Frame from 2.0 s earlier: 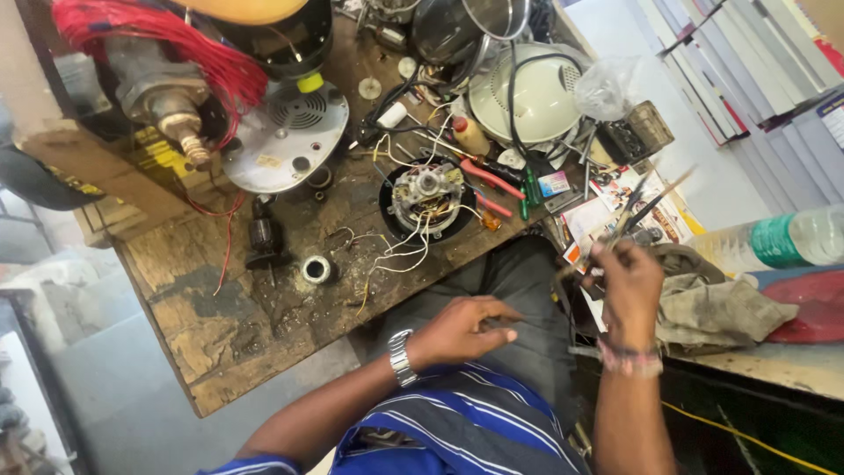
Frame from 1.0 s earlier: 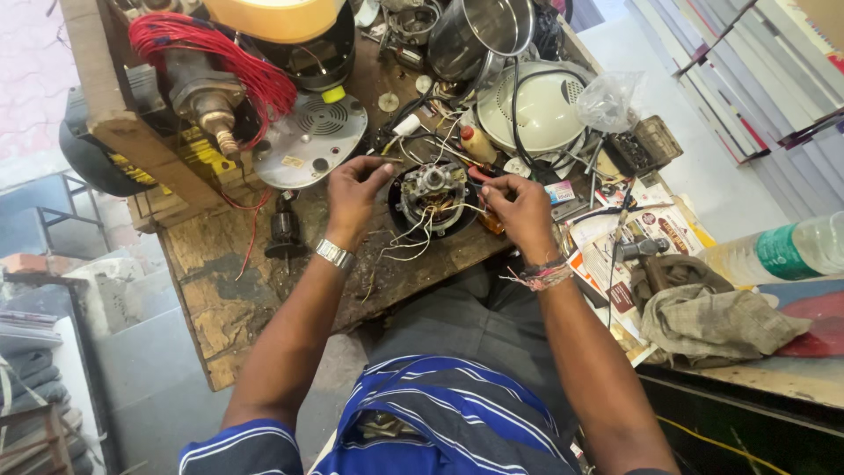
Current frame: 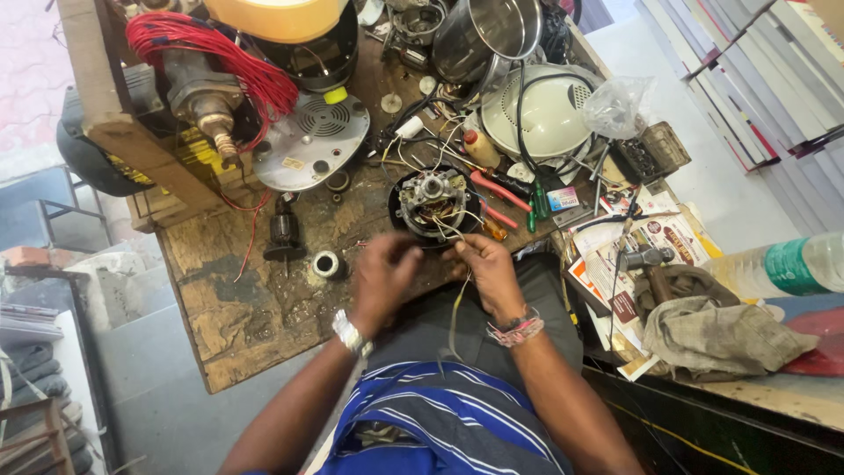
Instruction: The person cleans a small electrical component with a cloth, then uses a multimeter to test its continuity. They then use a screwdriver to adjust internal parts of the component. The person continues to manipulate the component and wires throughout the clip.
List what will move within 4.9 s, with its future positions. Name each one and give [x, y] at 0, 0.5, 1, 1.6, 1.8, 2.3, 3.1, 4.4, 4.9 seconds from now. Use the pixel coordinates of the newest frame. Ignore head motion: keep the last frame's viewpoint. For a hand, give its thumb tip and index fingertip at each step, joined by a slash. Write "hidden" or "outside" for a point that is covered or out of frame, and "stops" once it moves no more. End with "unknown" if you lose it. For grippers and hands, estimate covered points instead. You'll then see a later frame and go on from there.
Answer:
small electric motor with wires: [434, 201] [435, 194] [425, 154] [466, 161] [470, 164] [473, 166] [472, 169] [441, 188] [427, 188]
beige cleaning cloth: [723, 338] [723, 338] [723, 338] [723, 338] [723, 338] [723, 338] [723, 338] [723, 338] [698, 324]
left hand: [425, 254]/[419, 236] [451, 224]/[411, 126] [442, 184]/[385, 93] [484, 184]/[429, 111] [487, 185]/[427, 114] [489, 191]/[433, 121] [487, 191]/[435, 126] [447, 205]/[427, 158] [431, 199]/[415, 164]
right hand: [454, 239]/[445, 235] [470, 236]/[452, 240] [462, 240]/[481, 202] [480, 224]/[506, 180] [497, 215]/[504, 183] [491, 216]/[513, 179] [502, 211]/[506, 184] [468, 243]/[502, 208] [706, 327]/[710, 326]

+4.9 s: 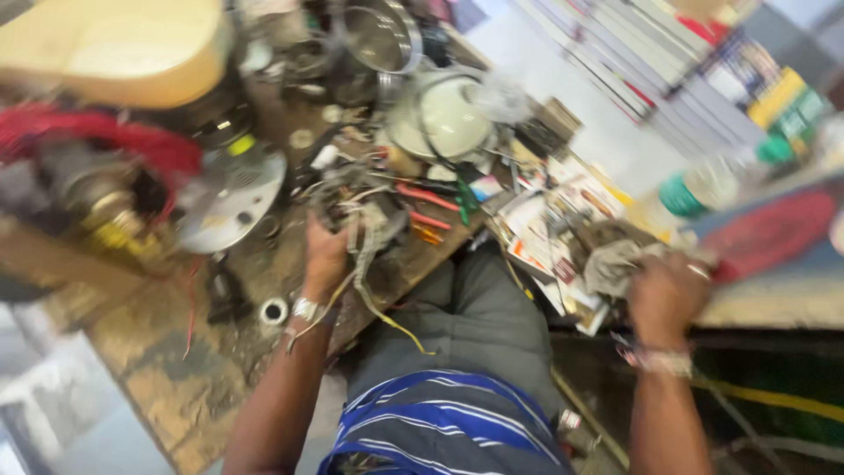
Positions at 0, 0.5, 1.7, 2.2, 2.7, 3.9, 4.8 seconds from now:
small electric motor with wires: [356, 211] [385, 210] [375, 220] [381, 214] [366, 205] [370, 201] [387, 191]
beige cleaning cloth: [630, 267] [403, 188] [372, 214] [373, 202] [551, 140] [383, 184] [382, 202]
left hand: [364, 220]/[340, 191] [405, 230]/[361, 173] [397, 237]/[369, 184] [397, 235]/[353, 174] [381, 228]/[340, 176] [391, 216]/[351, 170] [405, 211]/[357, 167]
right hand: [640, 267]/[643, 265] [454, 196]/[434, 175] [392, 254]/[374, 181] [392, 231]/[399, 187] [606, 152]/[622, 159] [400, 210]/[388, 168] [419, 208]/[414, 148]

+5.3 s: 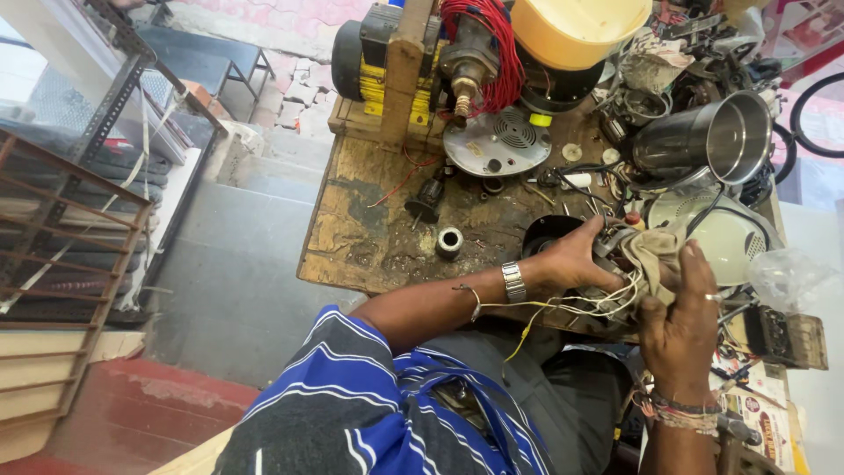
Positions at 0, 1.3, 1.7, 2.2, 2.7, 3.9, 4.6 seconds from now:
left hand: [621, 287]/[617, 226] [618, 293]/[618, 232] [618, 289]/[630, 225] [622, 298]/[629, 232] stops
right hand: [643, 292]/[689, 247] [649, 282]/[669, 249] [651, 286]/[691, 256] [641, 288]/[664, 246] [660, 291]/[670, 277] [646, 283]/[658, 264] [645, 286]/[656, 260]

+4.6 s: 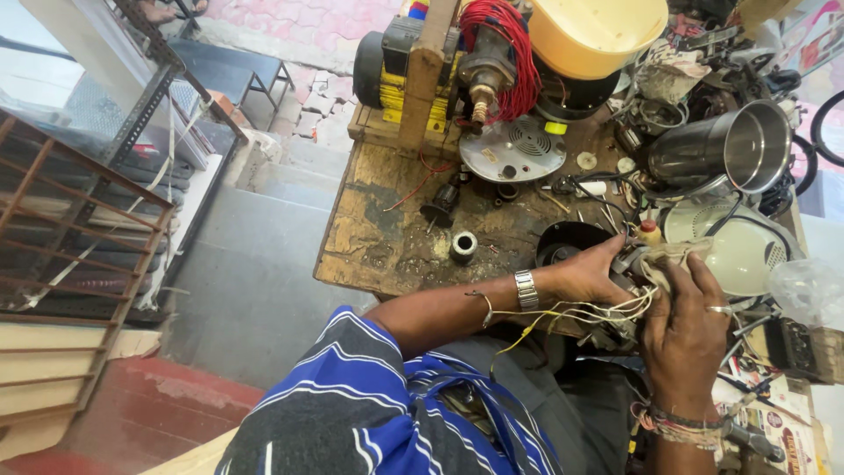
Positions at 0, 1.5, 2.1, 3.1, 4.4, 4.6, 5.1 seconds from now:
small electric motor with wires: [636, 280] [630, 278] [626, 278] [628, 278] [585, 269] [572, 256] [587, 236]
beige cleaning cloth: [674, 264] [664, 260] [659, 265] [669, 257] [693, 299] [807, 387] outside
left hand: [637, 308]/[643, 247] [631, 306]/[638, 242] [624, 307]/[623, 246] [629, 303]/[634, 245] [581, 286]/[580, 227] [571, 274]/[580, 220] [581, 256]/[586, 203]
right hand: [661, 293]/[672, 267] [648, 294]/[657, 260] [650, 291]/[658, 268] [656, 287]/[667, 265] [762, 351]/[777, 326] outside outside

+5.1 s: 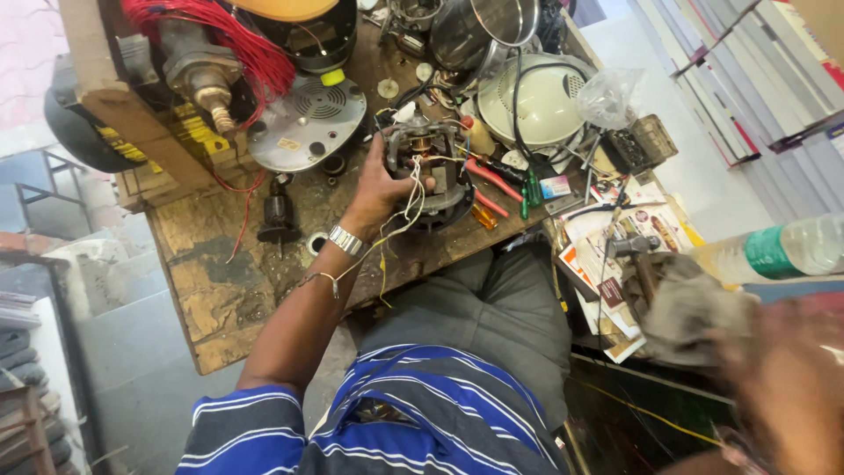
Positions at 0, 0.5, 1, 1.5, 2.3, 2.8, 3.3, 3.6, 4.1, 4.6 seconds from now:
small electric motor with wires: [426, 162] [461, 166] [475, 170] [472, 168] [455, 167] [426, 152] [413, 164] [410, 154] [416, 166] [406, 155]
beige cleaning cloth: [699, 314] [667, 320] stops
left hand: [431, 185]/[408, 132] [472, 182]/[446, 125] [483, 192]/[462, 135] [481, 189]/[458, 134] [462, 189]/[439, 134] [451, 169]/[405, 101] [437, 192]/[387, 129] [439, 181]/[383, 125] [442, 187]/[389, 127] [430, 182]/[378, 130]
right hand: [711, 330]/[748, 300] [472, 231]/[464, 232] [485, 227]/[473, 244] [463, 236]/[464, 236] [449, 247]/[453, 230] [464, 278]/[469, 251] [472, 289]/[475, 266] [468, 277]/[478, 248] [439, 229]/[445, 208] [435, 227]/[441, 210]

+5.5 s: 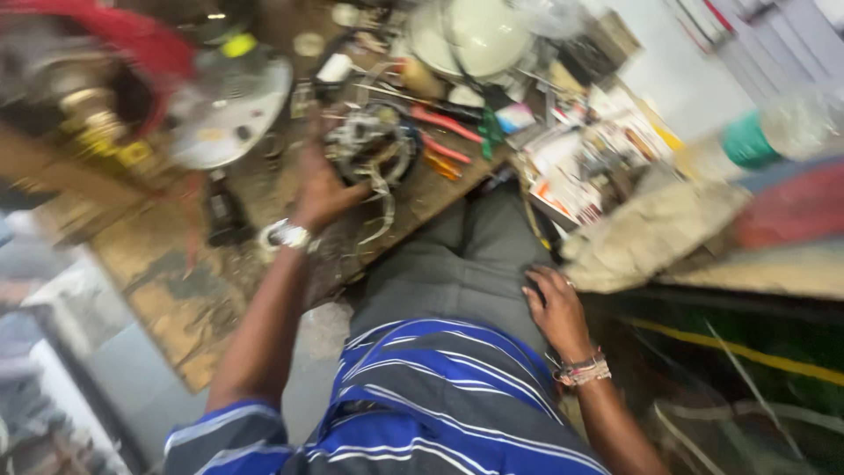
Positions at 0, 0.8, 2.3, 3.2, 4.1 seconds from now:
black test leads with probes: hidden [541, 168] [600, 370] [512, 329] [321, 247]
left hand: [371, 184]/[309, 103] [531, 187]/[516, 175] [400, 142]/[407, 133] [434, 236]/[437, 219] [307, 243]/[282, 185]
right hand: [524, 291]/[529, 272] [533, 187]/[551, 172] outside outside [537, 149]/[548, 126]

